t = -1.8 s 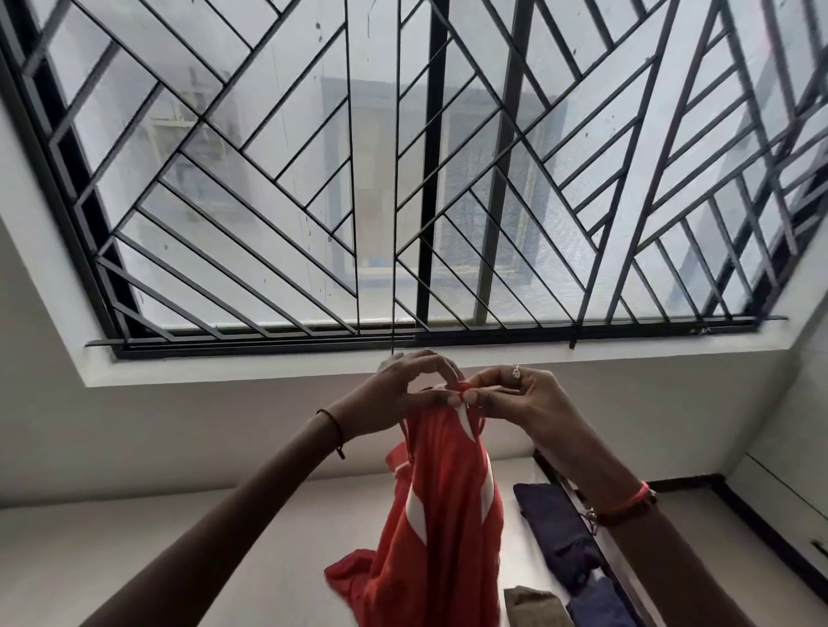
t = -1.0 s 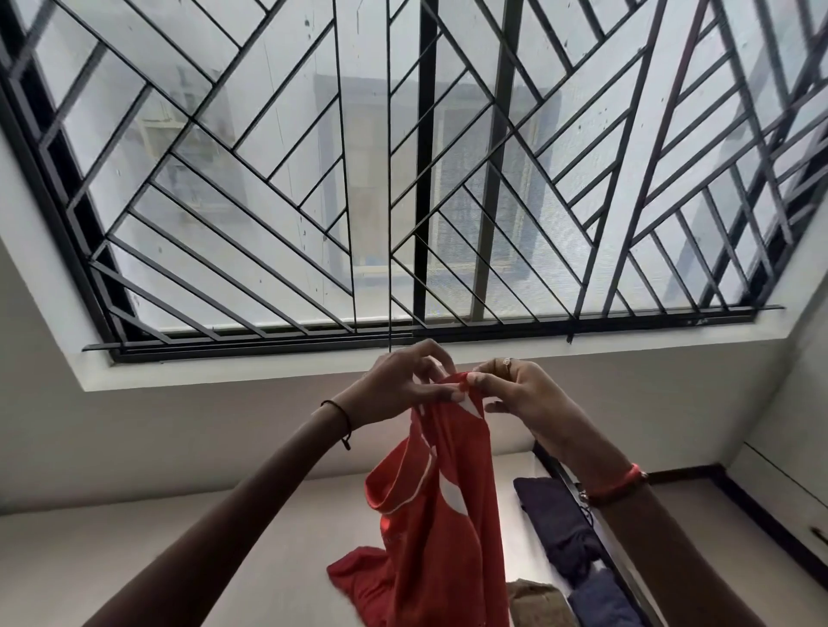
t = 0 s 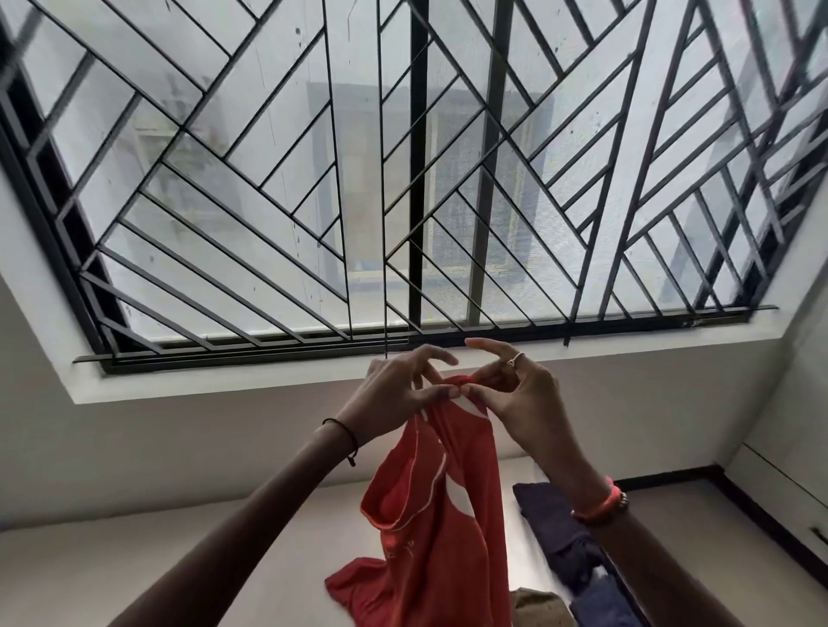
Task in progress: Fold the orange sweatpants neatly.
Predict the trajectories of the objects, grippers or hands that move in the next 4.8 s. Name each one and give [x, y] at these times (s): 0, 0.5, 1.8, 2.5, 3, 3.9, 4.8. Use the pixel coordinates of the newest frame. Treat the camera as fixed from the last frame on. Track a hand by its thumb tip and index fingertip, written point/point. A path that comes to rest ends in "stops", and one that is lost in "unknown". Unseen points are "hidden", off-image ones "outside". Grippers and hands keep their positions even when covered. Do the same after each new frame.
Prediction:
orange polo shirt with white trim: [444, 520] [443, 512] [461, 504] [403, 510] [353, 500] [470, 474] [471, 441]
left hand: [465, 390]/[461, 370] [462, 378]/[459, 368] [424, 446]/[435, 477] [368, 353]/[381, 358] [369, 331]/[393, 340] [379, 336]/[384, 307] [426, 248]/[421, 266]
right hand: [460, 390]/[464, 340] [464, 389]/[469, 333] [480, 370]/[488, 365] [465, 488]/[484, 485] [432, 420]/[400, 385] [528, 309]/[511, 292] [515, 326]/[515, 297]

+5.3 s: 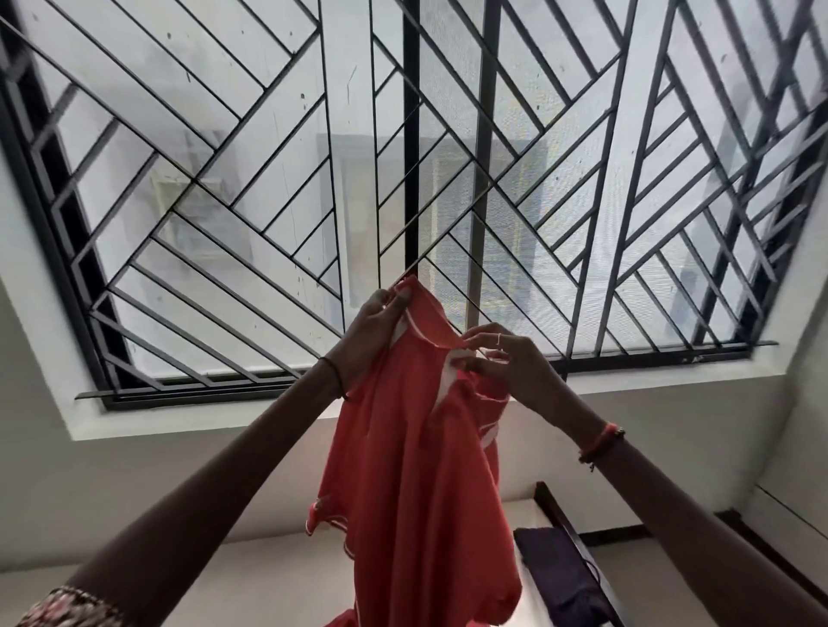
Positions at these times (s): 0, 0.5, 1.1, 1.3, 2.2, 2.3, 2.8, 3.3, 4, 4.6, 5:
orange polo shirt with white trim: [420, 485] [427, 503] [436, 531] [431, 528] [433, 531] [439, 533] [439, 533] [420, 535] [416, 543] [415, 538] [418, 547]
left hand: [406, 289]/[410, 301] [384, 338]/[380, 361] [431, 393]/[435, 389] [433, 386]/[437, 386] [419, 384]/[415, 389] [418, 388]/[413, 392] [427, 394]/[422, 393] [431, 400]/[423, 402] [425, 397]/[427, 384] [419, 402]/[421, 394] [428, 437]/[436, 432]
right hand: [459, 369]/[459, 351] [451, 357]/[447, 358] [446, 375]/[435, 372] [449, 374]/[440, 370] [467, 417]/[463, 417] [461, 409]/[455, 408] [437, 388]/[423, 369] [427, 387]/[423, 397] [434, 401]/[428, 392] [430, 392]/[415, 416] [429, 417]/[420, 421]

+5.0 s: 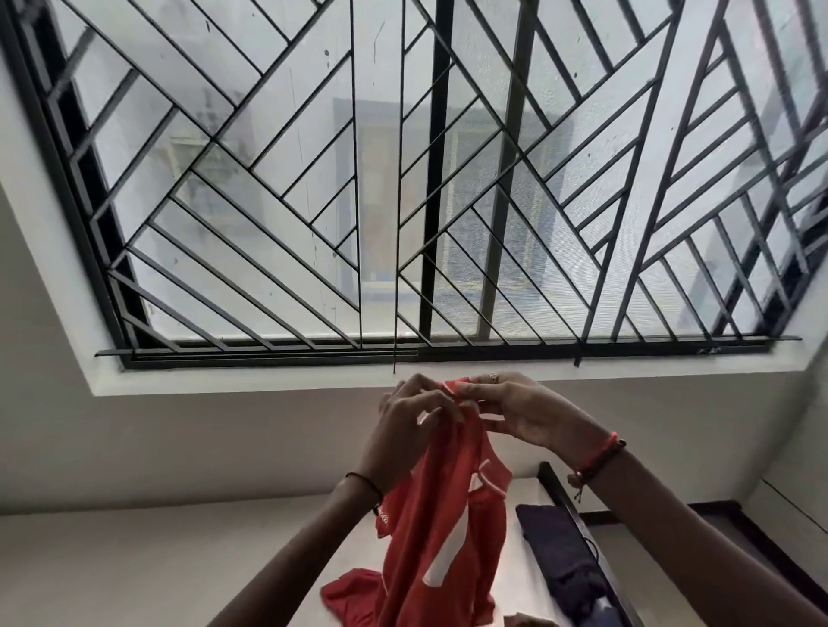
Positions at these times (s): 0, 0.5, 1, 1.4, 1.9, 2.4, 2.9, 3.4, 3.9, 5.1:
orange polo shirt with white trim: [440, 517] [443, 515] [427, 520] [424, 522] [419, 509] [412, 503] [408, 504] [428, 492] [457, 503] [443, 512]
left hand: [453, 411]/[462, 407] [457, 346]/[471, 385] [437, 360]/[450, 364] [457, 360]/[444, 351] [409, 395]/[420, 403] [473, 383]/[457, 377] [454, 351]/[456, 337] [402, 313]/[408, 297] [397, 329]/[384, 330] [451, 368]/[448, 323]
right hand: [456, 391]/[445, 394] [460, 394]/[446, 395] [473, 398]/[454, 417] [451, 400]/[435, 396] [449, 384]/[436, 375] [460, 382]/[461, 369] [501, 403]/[481, 392] [522, 412]/[526, 381] [518, 356]/[524, 337] [454, 362]/[452, 353]

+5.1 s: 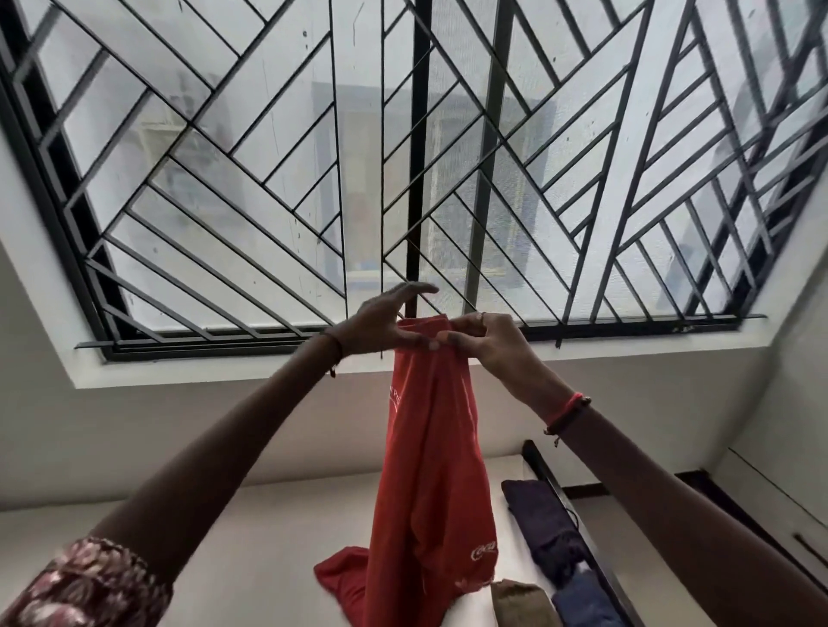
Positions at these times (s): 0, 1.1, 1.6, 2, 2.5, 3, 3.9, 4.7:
orange polo shirt with white trim: [430, 478] [422, 366] [415, 386] [400, 383] [382, 380] [366, 440] [240, 413] outside
left hand: [435, 345]/[432, 303] [426, 231]/[434, 226] unknown
right hand: [438, 338]/[436, 330] [537, 403]/[517, 393] [456, 479]/[448, 433] unknown

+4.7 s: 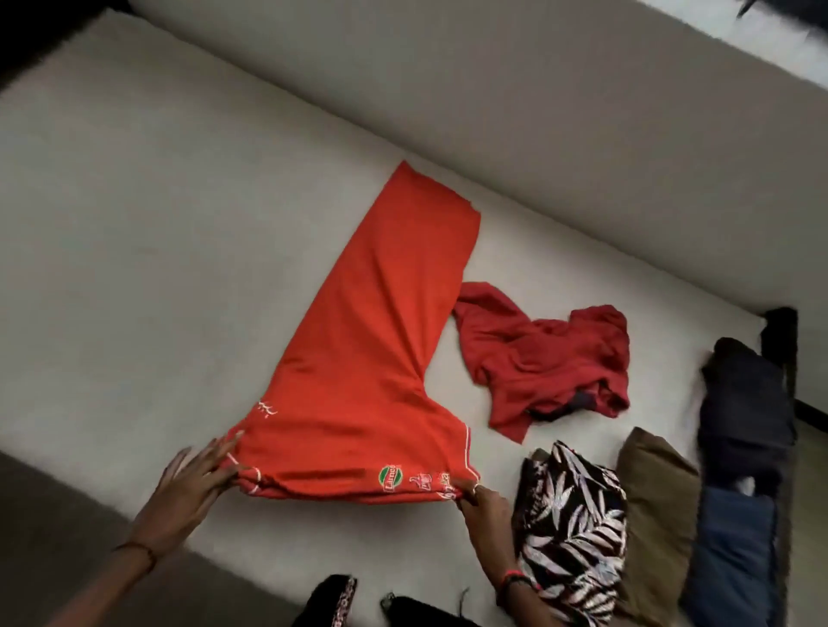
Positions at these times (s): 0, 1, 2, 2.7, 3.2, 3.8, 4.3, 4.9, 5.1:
orange polo shirt with white trim: [369, 356] [352, 333] [368, 314] [360, 358] [358, 361] [366, 355] stops
left hand: [232, 478]/[252, 471] [276, 506]/[271, 480] [244, 462]/[247, 463] [256, 499]/[231, 550] [281, 425]/[278, 474] [305, 465]/[304, 463] [297, 504]/[318, 463] [288, 416]/[333, 401] [313, 410]/[360, 398]
right hand: [459, 506]/[455, 502] [396, 332]/[398, 320] [276, 491]/[263, 438] [260, 585]/[257, 536] [295, 496]/[296, 490] [332, 418]/[331, 402] [340, 412]/[343, 404] [321, 442]/[344, 401] [318, 477]/[348, 427]

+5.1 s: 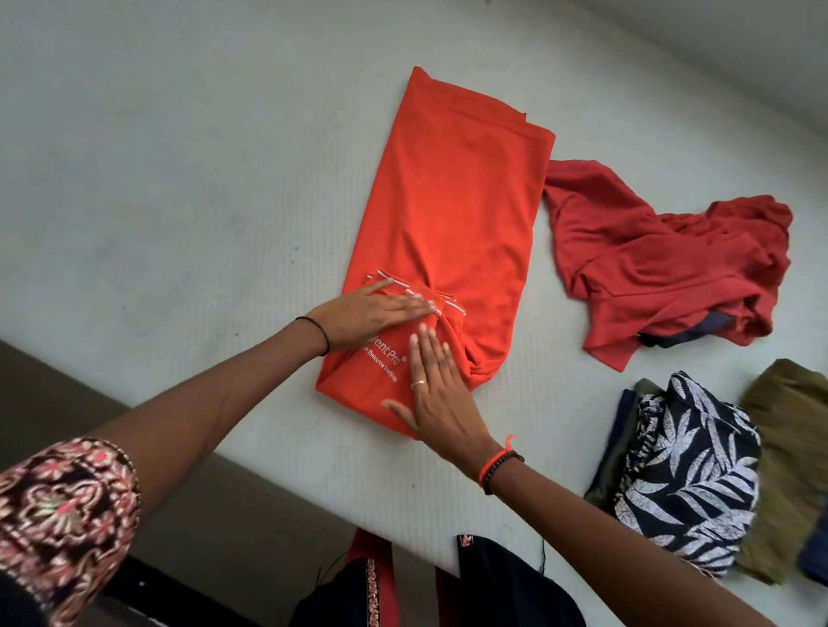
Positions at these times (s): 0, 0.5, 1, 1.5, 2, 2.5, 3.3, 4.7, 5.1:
orange polo shirt with white trim: [440, 252] [441, 244] [436, 283] [437, 265] [437, 264] [439, 258] [439, 325] [431, 294] [507, 369]
left hand: [373, 316]/[430, 304] [371, 306]/[426, 288] [399, 314]/[407, 341] [357, 249]/[392, 285] [394, 283]/[389, 302] [379, 349]/[424, 303] [381, 353]/[400, 317] [431, 286]/[436, 276] [506, 356]/[501, 344]
right hand: [382, 396]/[415, 338] [395, 411]/[392, 379] [408, 381]/[405, 392] [450, 271]/[448, 275] [452, 270]/[459, 242] [460, 376]/[455, 318] [482, 386]/[470, 383] [457, 275]/[461, 276] [527, 367]/[507, 351]

